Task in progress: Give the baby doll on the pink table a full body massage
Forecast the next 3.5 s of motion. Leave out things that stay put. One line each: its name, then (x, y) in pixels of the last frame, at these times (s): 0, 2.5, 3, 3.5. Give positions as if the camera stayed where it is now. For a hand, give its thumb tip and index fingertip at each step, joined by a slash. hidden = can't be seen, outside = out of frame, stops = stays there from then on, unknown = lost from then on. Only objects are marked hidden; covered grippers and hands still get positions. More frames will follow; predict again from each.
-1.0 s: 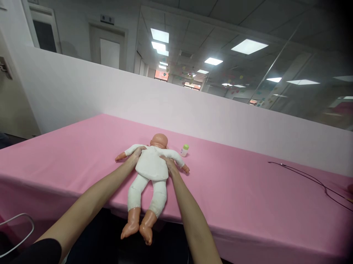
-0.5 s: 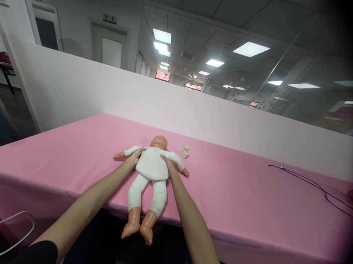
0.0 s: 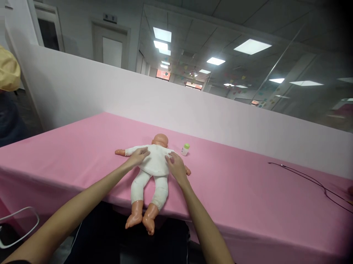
left hand: (153, 152)/(151, 147) (178, 140)/(183, 144) (175, 129)/(182, 135) (168, 127)/(171, 134)

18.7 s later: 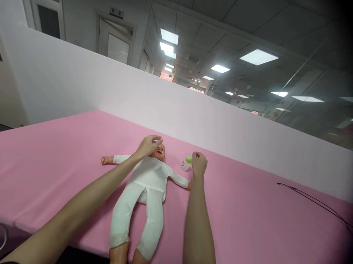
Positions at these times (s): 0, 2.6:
left hand: (163, 140)/(163, 140) (157, 142)/(156, 142)
right hand: (193, 152)/(191, 153) (165, 145)/(161, 145)

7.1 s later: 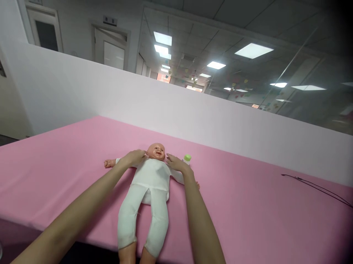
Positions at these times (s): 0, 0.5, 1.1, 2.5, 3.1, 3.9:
right hand: (163, 159)/(163, 155) (183, 173)/(183, 177) unknown

